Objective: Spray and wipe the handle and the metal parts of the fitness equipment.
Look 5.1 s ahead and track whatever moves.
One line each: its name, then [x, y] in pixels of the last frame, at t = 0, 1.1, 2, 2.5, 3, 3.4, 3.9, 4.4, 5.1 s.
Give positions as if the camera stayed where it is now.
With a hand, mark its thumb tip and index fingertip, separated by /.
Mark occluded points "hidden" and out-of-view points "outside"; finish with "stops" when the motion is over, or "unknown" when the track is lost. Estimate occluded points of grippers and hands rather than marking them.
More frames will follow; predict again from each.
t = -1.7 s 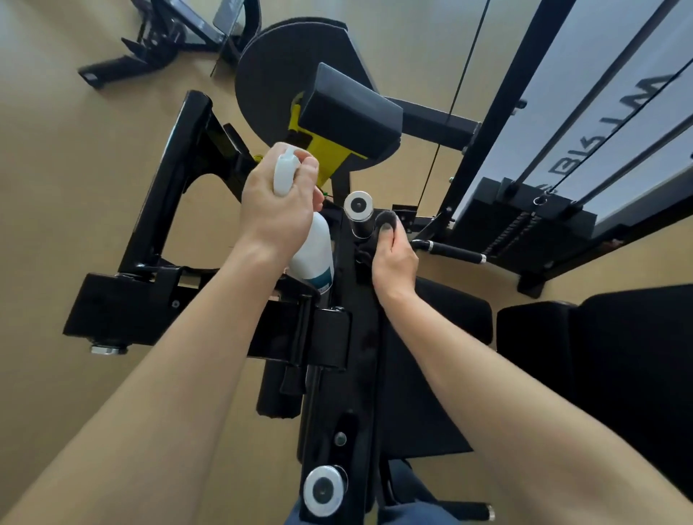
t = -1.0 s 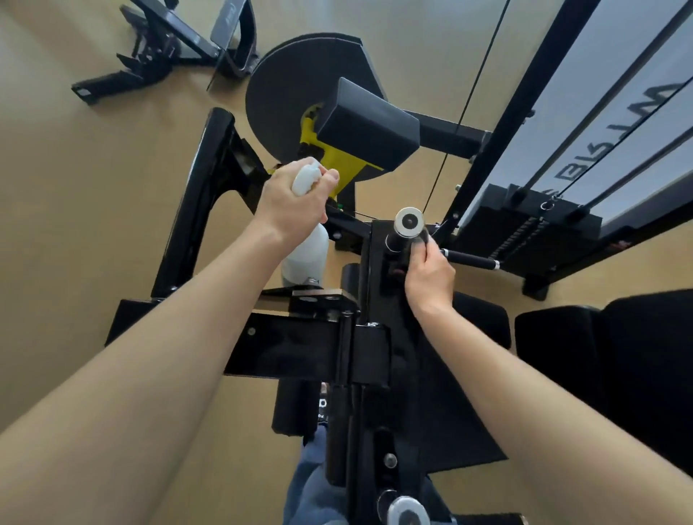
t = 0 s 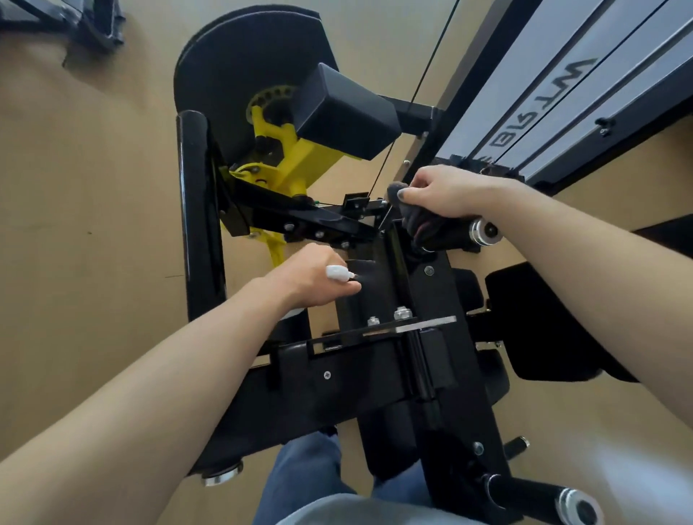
white spray bottle: [337, 274] [272, 275] [279, 288] [277, 287] [310, 253] [309, 253] [328, 253] [327, 221] [324, 221]
dark gray cleaning cloth: [416, 217] [375, 244] [371, 241] hidden hidden hidden [449, 180] [438, 191] [420, 186]
left hand: [358, 284]/[337, 294] [314, 225]/[312, 227] [323, 256]/[327, 253] [325, 253]/[328, 251] [323, 257]/[328, 250] [320, 256]/[325, 251] [387, 218]/[381, 226] [368, 223]/[373, 222] [361, 226]/[373, 225]
right hand: [396, 191]/[408, 197] [373, 301]/[369, 293] [372, 285]/[381, 282] [370, 281]/[378, 280] [367, 257]/[374, 237] [380, 215]/[383, 211] [432, 157]/[432, 170] [430, 165]/[420, 182] [406, 162]/[402, 182]

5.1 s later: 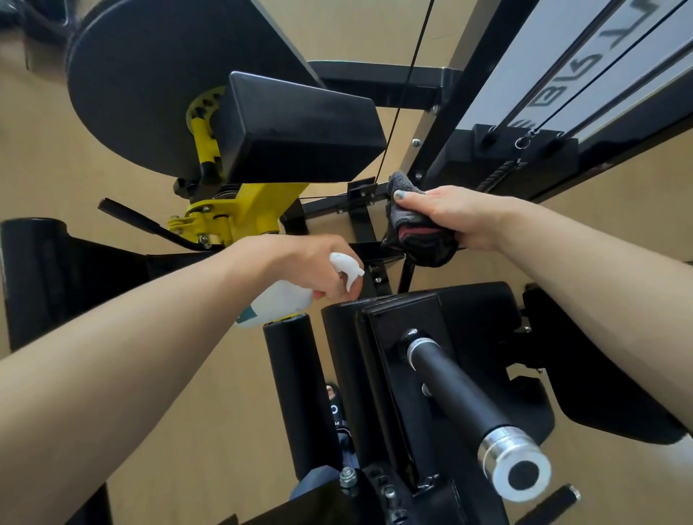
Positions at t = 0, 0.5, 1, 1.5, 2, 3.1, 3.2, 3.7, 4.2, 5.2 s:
white spray bottle: [284, 299] [273, 309] [269, 328] [282, 334] [300, 396] hidden hidden outside outside outside
dark gray cleaning cloth: [419, 225] [366, 286] [337, 324] [382, 282] [442, 278] outside outside outside outside outside
left hand: [337, 297]/[353, 295] [316, 289]/[340, 282] [304, 289]/[321, 282] [332, 282]/[349, 285] [349, 322]/[372, 327] unknown
right hand: [396, 195]/[394, 218] [348, 272]/[366, 292] [333, 319]/[353, 324] [390, 294]/[381, 304] [449, 281]/[429, 297] outside outside outside outside outside

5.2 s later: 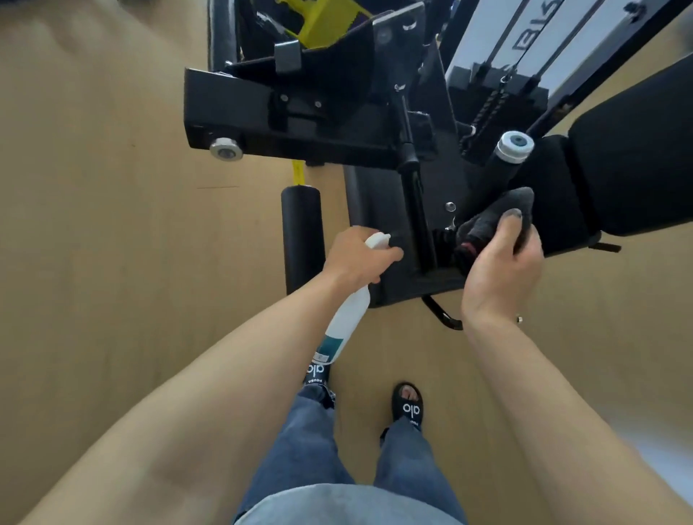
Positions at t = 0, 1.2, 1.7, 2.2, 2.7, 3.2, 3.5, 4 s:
white spray bottle: [350, 311] [295, 293] [325, 293] [321, 301] [336, 301] [329, 309] [322, 311] [364, 340]
dark gray cleaning cloth: [489, 225] hidden hidden [407, 214] [406, 221] [404, 228] [404, 232] [460, 328]
left hand: [398, 247]/[381, 238] [312, 228]/[315, 234] [345, 233]/[349, 233] [346, 237]/[346, 237] [366, 241]/[364, 242] [359, 252]/[360, 252] [359, 257]/[359, 260] [396, 283]/[396, 288]
right hand: [520, 216]/[491, 220] [387, 207]/[378, 202] [402, 218]/[397, 208] [404, 249]/[400, 243] [403, 264]/[401, 256] [392, 247]/[393, 245] [399, 278]/[396, 271] [473, 313]/[460, 315]

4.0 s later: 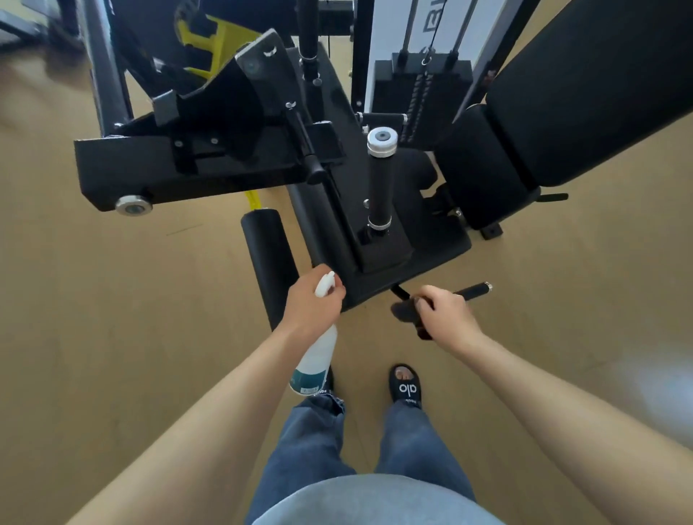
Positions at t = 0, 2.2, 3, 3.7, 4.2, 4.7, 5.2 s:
white spray bottle: [317, 349] [287, 337] [306, 335] [377, 353] [466, 312] [468, 299] [483, 241]
dark gray cleaning cloth: [409, 314] hidden hidden [449, 239] [487, 213] [483, 195] [481, 164]
left hand: [337, 287]/[337, 292] [326, 271]/[307, 284] [351, 277]/[335, 283] [399, 281]/[386, 300] [455, 237]/[439, 259] [444, 222]/[431, 247] [441, 176]/[436, 210]

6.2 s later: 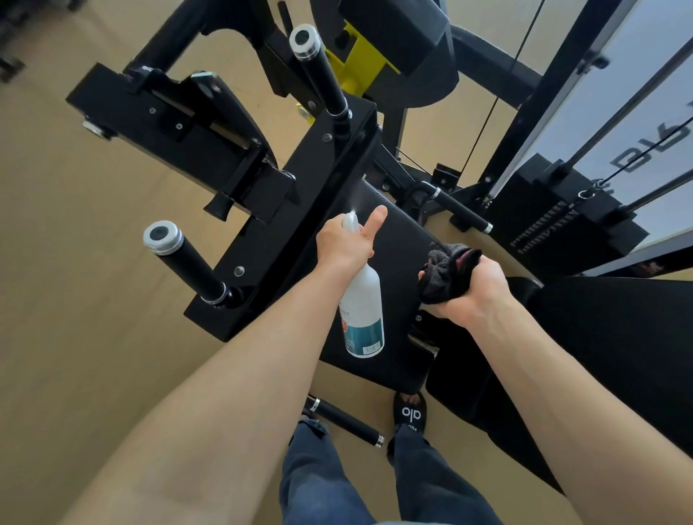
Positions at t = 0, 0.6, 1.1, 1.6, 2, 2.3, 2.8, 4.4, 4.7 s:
white spray bottle: [361, 298] [354, 302] [231, 429] [175, 403] [176, 400] [178, 400] [180, 403] [294, 354] [293, 353]
dark gray cleaning cloth: [447, 273] [422, 259] [297, 295] [315, 255] [280, 314] [304, 277] [281, 307] hidden [342, 211]
left hand: [382, 205]/[366, 233] [377, 219]/[359, 240] [255, 339]/[238, 358] [216, 313]/[195, 322] [218, 315]/[196, 320] [216, 315]/[195, 321] [217, 314]/[195, 319] [217, 328]/[224, 334] [216, 326]/[224, 333]
right hand: [453, 253]/[436, 242] [433, 241]/[411, 231] [298, 283]/[283, 285] [307, 264]/[325, 254] [268, 325]/[290, 310] [295, 268]/[286, 269] [278, 302]/[257, 302] unknown

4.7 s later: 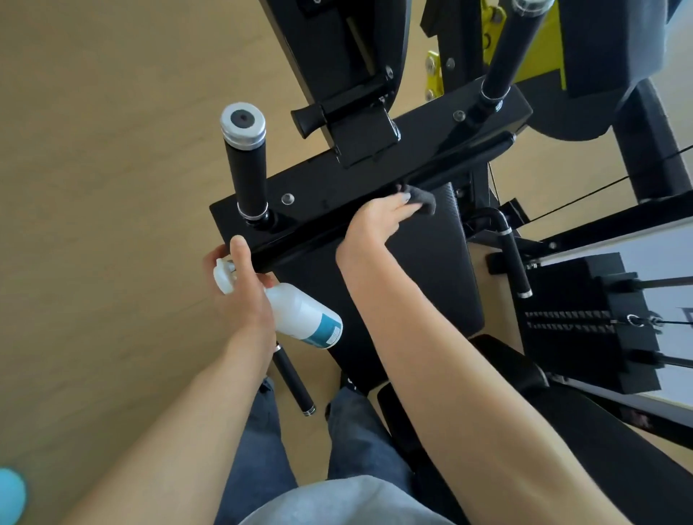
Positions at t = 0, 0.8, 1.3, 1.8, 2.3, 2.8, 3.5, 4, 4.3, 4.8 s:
white spray bottle: [290, 308] [291, 305] [280, 310] [242, 322] [145, 334] [128, 359] [145, 452] [164, 470] [158, 453] [150, 412]
dark gray cleaning cloth: [418, 199] [502, 157] [373, 222] [302, 256] [304, 260] [254, 285] [294, 455] [275, 521] [262, 508] [260, 474]
left hand: [234, 239]/[237, 248] [231, 239]/[235, 247] [231, 241]/[234, 252] [232, 231]/[234, 256] [182, 261]/[166, 279] [185, 315]/[172, 319] [211, 421]/[201, 415] [231, 434]/[214, 434] [222, 414]/[204, 412] [226, 394]/[210, 392]
right hand: [406, 203]/[422, 208] [507, 148]/[466, 140] [378, 204]/[368, 182] [302, 227]/[280, 212] [311, 247]/[286, 216] [266, 266]/[248, 258] [307, 440]/[309, 453] [299, 514]/[294, 495] [280, 502]/[284, 480] [274, 480]/[291, 452]

